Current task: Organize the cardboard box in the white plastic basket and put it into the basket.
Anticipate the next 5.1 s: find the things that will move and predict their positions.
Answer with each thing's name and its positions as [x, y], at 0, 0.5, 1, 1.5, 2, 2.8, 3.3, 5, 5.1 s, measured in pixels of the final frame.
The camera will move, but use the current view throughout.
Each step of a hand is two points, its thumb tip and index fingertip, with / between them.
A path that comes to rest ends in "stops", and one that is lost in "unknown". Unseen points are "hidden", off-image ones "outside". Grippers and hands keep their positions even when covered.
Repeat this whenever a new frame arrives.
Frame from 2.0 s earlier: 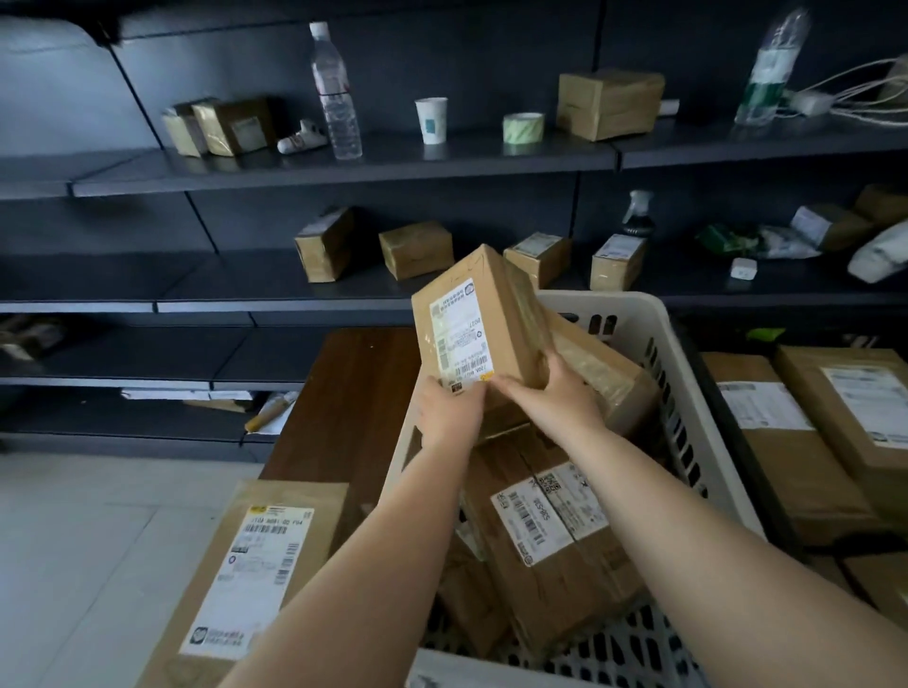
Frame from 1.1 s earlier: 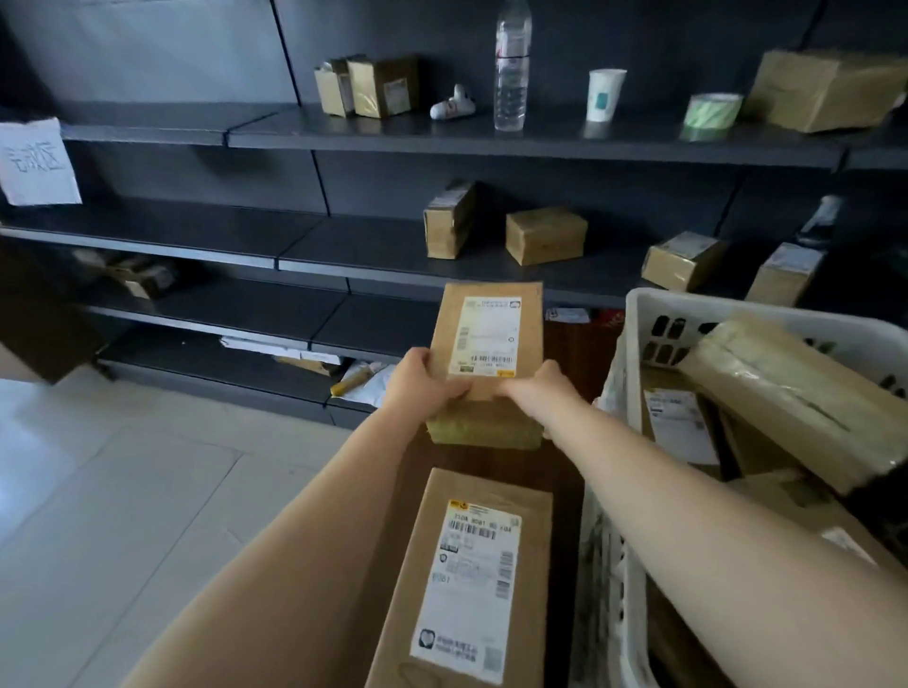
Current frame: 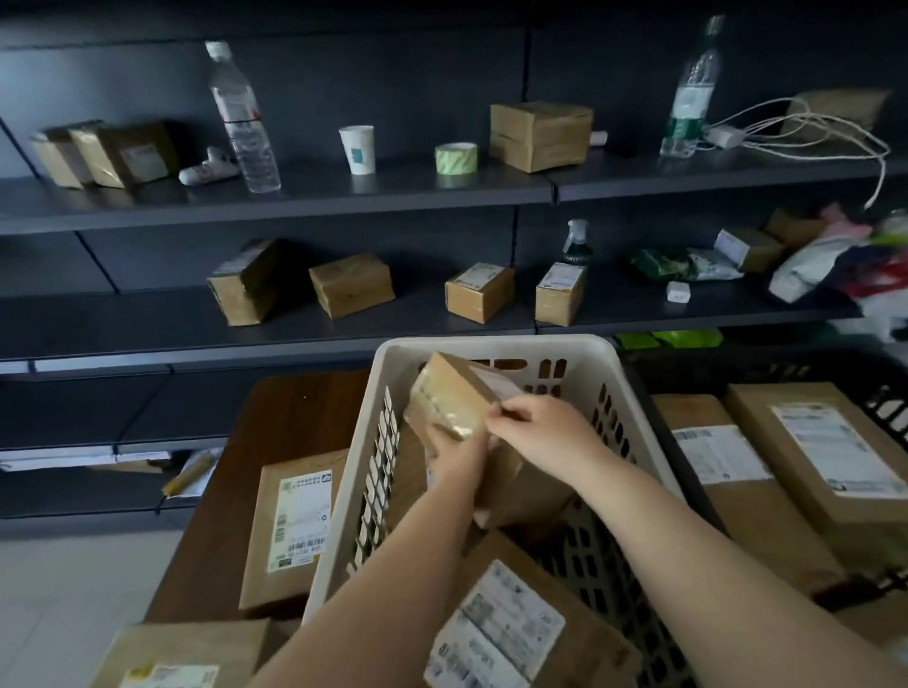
tall cardboard box with white label: [482, 426] [499, 442] [523, 445] [558, 425] [557, 433] stops
dark printed cardboard box with QR label: [518, 624] [518, 624] [518, 624] [518, 624] [518, 624] [460, 590] [434, 439] stops
flat dark cardboard box with torn label: outside outside outside outside outside outside outside outside [421, 666]
left hand: [504, 406]/[430, 423] [475, 443]/[438, 417] [488, 435]/[473, 428] [516, 411]/[506, 414] [462, 469]/[455, 472] [410, 574]/[380, 523] [427, 466]/[422, 427] [425, 589]/[421, 567] [390, 515]/[394, 481]
right hand: [487, 417]/[485, 411] [520, 448]/[537, 439] [559, 448]/[571, 427] [573, 430]/[572, 392] [479, 482]/[470, 452] [480, 585]/[500, 555] [436, 507]/[451, 428] [440, 605]/[429, 601] [423, 545]/[422, 509]

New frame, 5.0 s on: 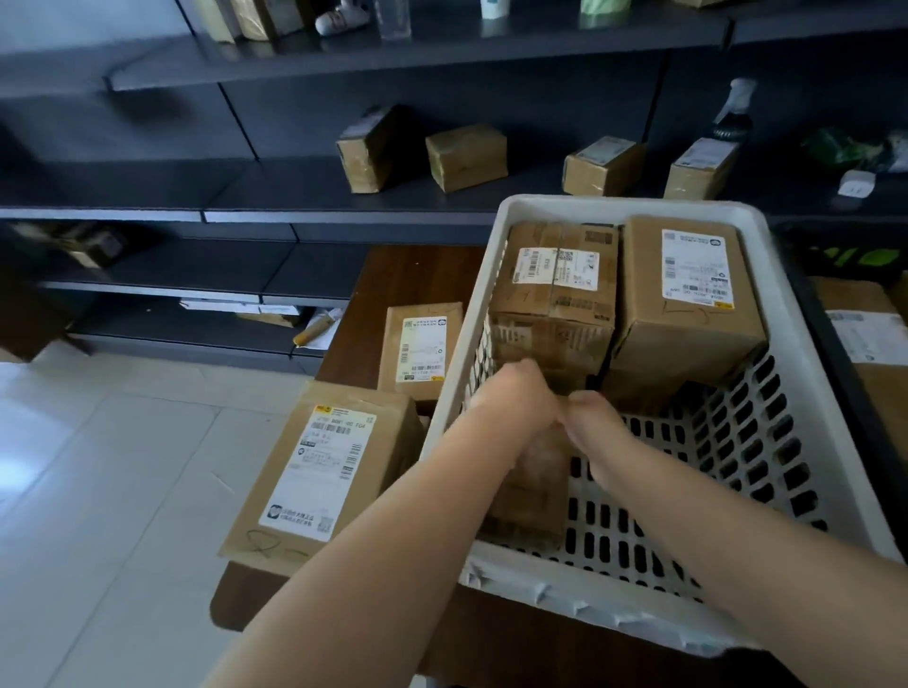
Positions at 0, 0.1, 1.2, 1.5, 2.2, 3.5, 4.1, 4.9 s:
cardboard box with yellow-cornered label and scribble: [324, 475] [324, 475] [493, 243] [662, 363] [652, 479] [666, 465] stops
taped cardboard box with long white label: hidden hidden [357, 473] [357, 473] [357, 473] [336, 471] [499, 261] [536, 433]
flat dark cardboard box with torn label: [532, 482] [524, 459] [524, 459] [524, 459] [524, 459] [524, 459] [524, 459] hidden
left hand: [541, 392]/[536, 381] [526, 317]/[529, 296] [406, 221]/[410, 211] [614, 351]/[608, 347] [620, 485]/[609, 489] [303, 475]/[290, 466] [453, 269]/[422, 247] [497, 341]/[502, 314]
right hand: [549, 412]/[539, 409] [546, 355]/[545, 331] [485, 225]/[508, 201] [694, 355]/[706, 332] [672, 485]/[697, 473] [337, 487]/[379, 456] [519, 269]/[591, 201] [538, 373]/[560, 334]

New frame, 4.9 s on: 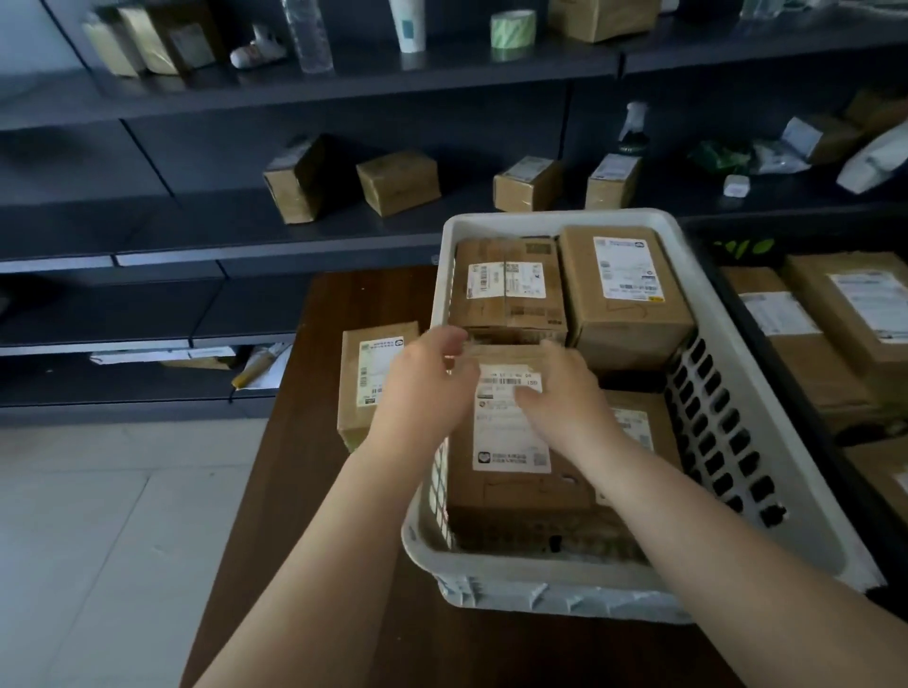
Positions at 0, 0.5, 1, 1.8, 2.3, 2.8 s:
small cardboard box with yellowish tape: [373, 380] [372, 383] [355, 378] [653, 247] [685, 426] [656, 437]
taped cardboard box with long white label: [514, 440] [510, 418] stops
left hand: [469, 356]/[469, 329] [332, 373]/[320, 352] [331, 374]/[312, 365] [574, 267]/[531, 212] [630, 431]/[595, 390] [603, 447]/[592, 415]
right hand: [510, 382]/[524, 343] [361, 346]/[388, 332] [366, 363]/[390, 351] [674, 251]/[737, 183] [704, 433]/[745, 379] [646, 464]/[688, 396]

